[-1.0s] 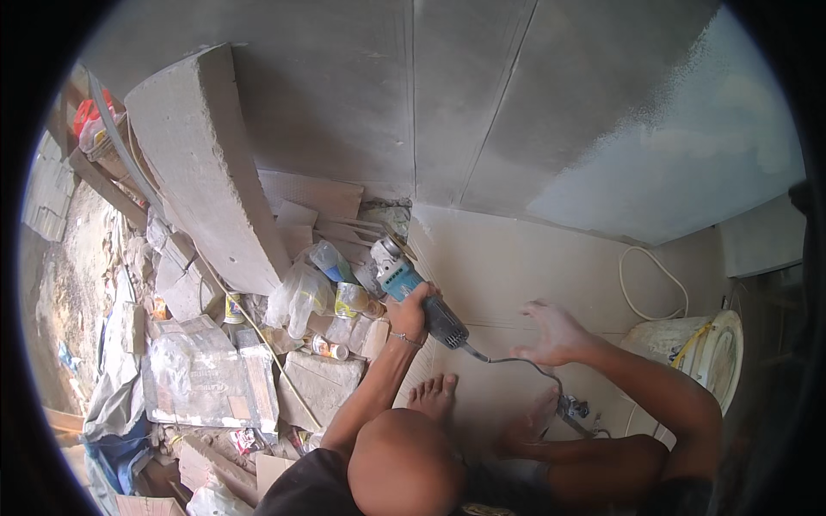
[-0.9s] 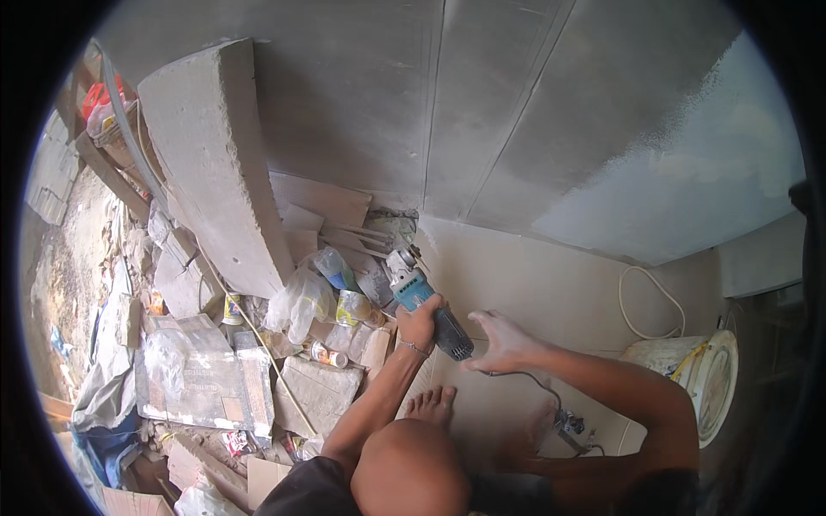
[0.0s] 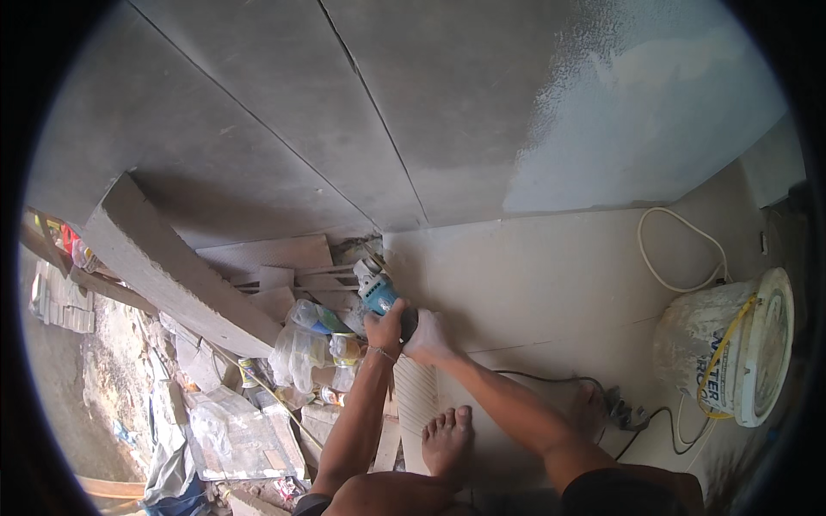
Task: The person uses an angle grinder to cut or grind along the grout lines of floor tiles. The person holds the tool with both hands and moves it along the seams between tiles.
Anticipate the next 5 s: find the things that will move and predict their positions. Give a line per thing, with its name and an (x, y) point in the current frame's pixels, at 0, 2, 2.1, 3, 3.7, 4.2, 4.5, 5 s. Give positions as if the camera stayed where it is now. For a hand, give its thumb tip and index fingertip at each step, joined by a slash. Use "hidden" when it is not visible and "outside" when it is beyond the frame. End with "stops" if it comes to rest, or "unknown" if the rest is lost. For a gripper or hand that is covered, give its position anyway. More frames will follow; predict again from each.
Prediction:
right hand: (402, 339)/(410, 323) (400, 339)/(411, 325) (399, 339)/(410, 325) (402, 343)/(414, 332) (409, 354)/(418, 343) (402, 346)/(411, 336) (396, 339)/(407, 331) (401, 344)/(410, 337)

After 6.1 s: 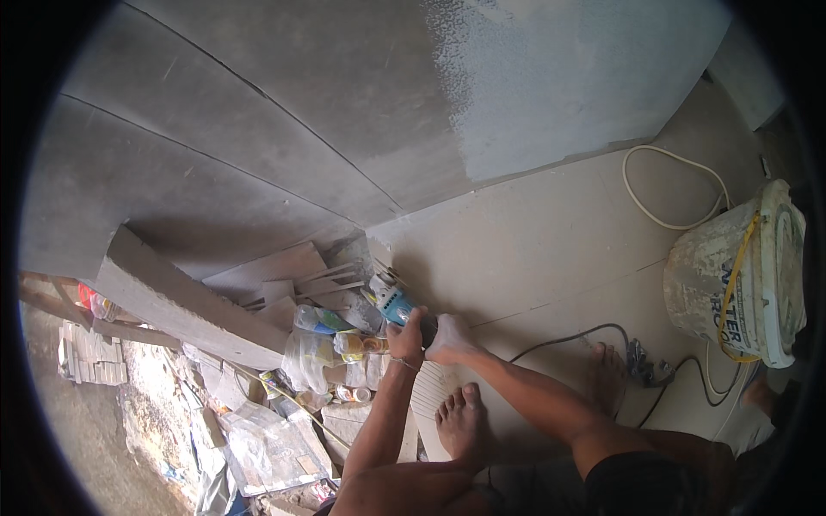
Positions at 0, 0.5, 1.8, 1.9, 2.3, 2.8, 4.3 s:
teal angle grinder: (396, 306) (402, 312) (416, 320) (416, 322) (413, 319) (392, 303) (370, 276)
left hand: (421, 308)/(417, 309) (428, 313)/(426, 316) (439, 322)/(436, 325) (439, 323)/(437, 326) (436, 320)/(434, 323) (415, 304)/(413, 307) (393, 278)/(393, 282)
right hand: (431, 349)/(438, 338) (438, 357)/(446, 343) (449, 364)/(454, 351) (448, 364)/(454, 351) (448, 362)/(454, 350) (430, 346)/(436, 334) (405, 318)/(414, 306)

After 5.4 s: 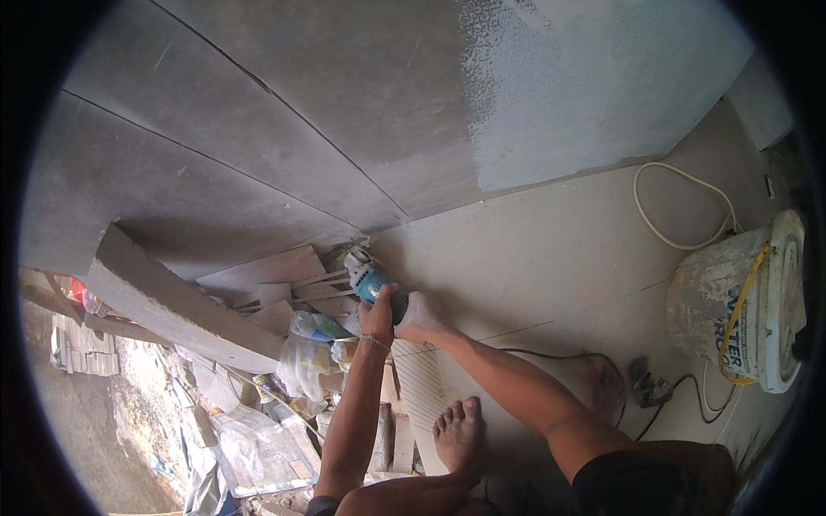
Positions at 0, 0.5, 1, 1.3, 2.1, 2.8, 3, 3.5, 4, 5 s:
teal angle grinder: (368, 283) (368, 282) (366, 280) (366, 281) (377, 292) (385, 300) (387, 301) (394, 307) (397, 311) (406, 320)
left hand: (389, 284)/(389, 289) (389, 284)/(389, 289) (388, 282)/(388, 286) (388, 283)/(389, 287) (402, 293)/(401, 299) (411, 302)/(407, 306) (413, 304)/(411, 308) (416, 307)/(415, 312) (420, 313)/(423, 315) (432, 321)/(431, 325)
right hand: (402, 326)/(411, 316) (403, 324)/(411, 317) (401, 324)/(410, 316) (401, 325)/(410, 317) (413, 336)/(422, 327) (422, 345)/(429, 336) (424, 346)/(429, 337) (432, 351)/(437, 343) (436, 357)/(439, 348) (444, 365)/(449, 351)

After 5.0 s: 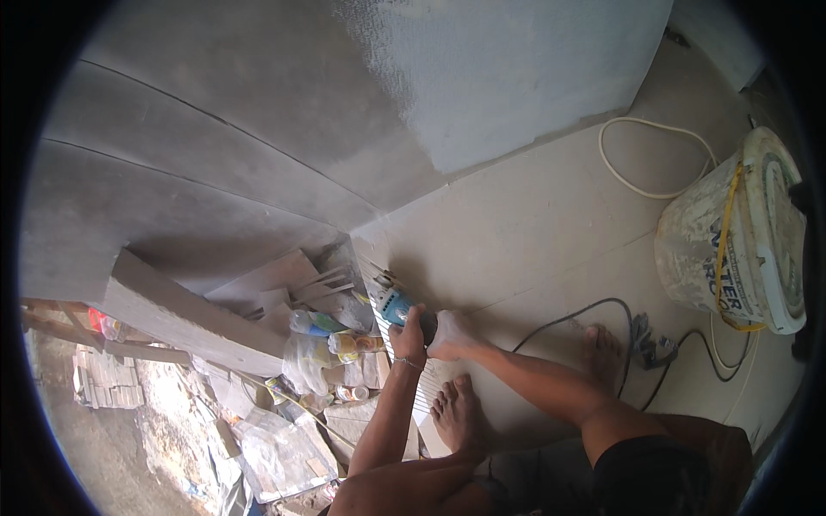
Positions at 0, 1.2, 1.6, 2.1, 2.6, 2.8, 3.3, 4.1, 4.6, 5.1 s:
teal angle grinder: (395, 307) (368, 287) (367, 286) (369, 286) (368, 287) (363, 283) (370, 289) (364, 282) (360, 280) (385, 297)
left hand: (418, 306)/(420, 310) (387, 289)/(392, 291) (389, 286)/(391, 289) (391, 286)/(392, 291) (391, 285)/(392, 289) (385, 283)/(386, 287) (392, 288)/(394, 292) (385, 282)/(385, 286) (382, 279)/(383, 283) (407, 297)/(408, 302)
right hand: (435, 346)/(441, 333) (404, 326)/(411, 315) (405, 324)/(413, 314) (407, 324)/(416, 315) (406, 324)/(416, 317) (401, 321)/(411, 313) (410, 328)/(417, 319) (402, 322)/(412, 312) (397, 318)/(407, 308) (424, 338)/(430, 328)

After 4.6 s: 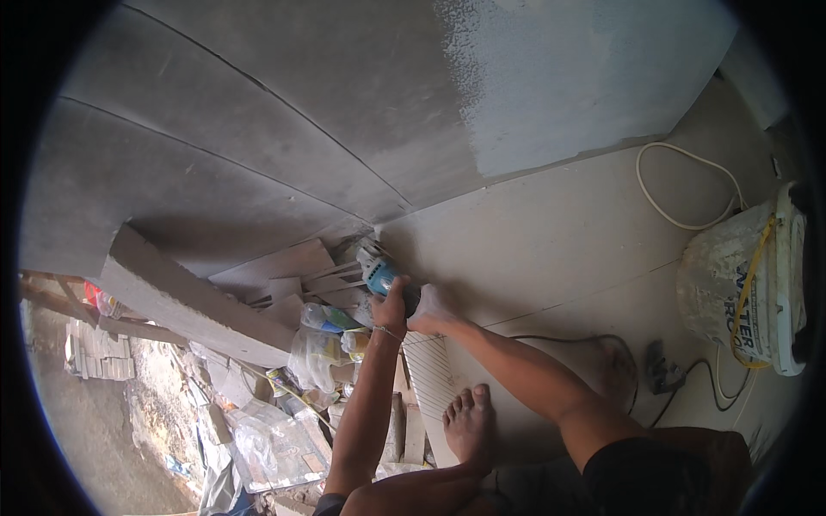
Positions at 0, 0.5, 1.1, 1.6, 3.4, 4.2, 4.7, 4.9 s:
teal angle grinder: (379, 276) (404, 297) (387, 286) (380, 278) (397, 292) (390, 279) stops
left hand: (403, 277)/(402, 281) (429, 299)/(429, 304) (412, 287)/(409, 292) (404, 278)/(404, 283) (421, 293)/(421, 293) (413, 280)/(412, 283) stops
right hand: (415, 320)/(425, 310) (441, 342)/(447, 333) (426, 329)/(435, 320) (417, 322)/(426, 312) (418, 323)/(429, 300) (417, 313)/(428, 299) stops

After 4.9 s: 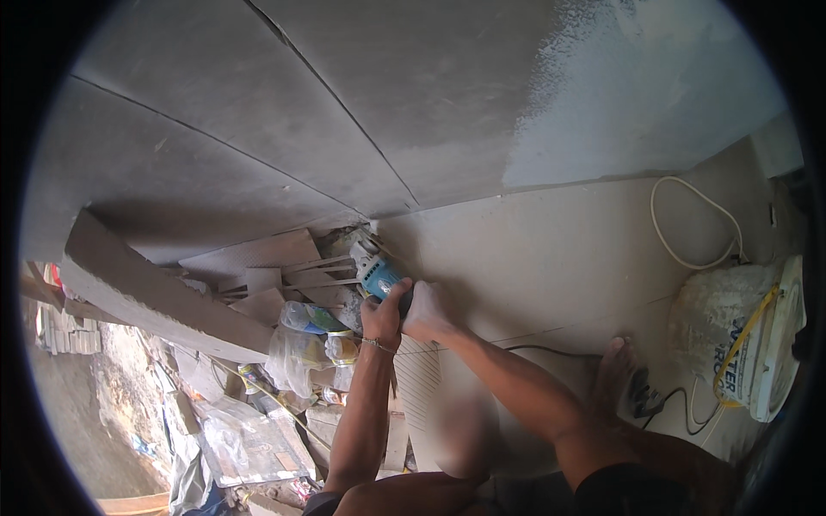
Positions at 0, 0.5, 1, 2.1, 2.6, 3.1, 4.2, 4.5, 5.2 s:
teal angle grinder: (378, 277) (377, 274) (375, 273) (369, 266) (366, 264) (367, 263) (364, 261) (364, 262) (371, 267)
left hand: (405, 281)/(402, 284) (403, 279)/(399, 283) (401, 280)/(394, 280) (391, 271)/(386, 274) (391, 267)/(379, 274) (390, 266)/(379, 270) (388, 266)/(378, 271) (390, 267)/(380, 273) (395, 273)/(388, 275)

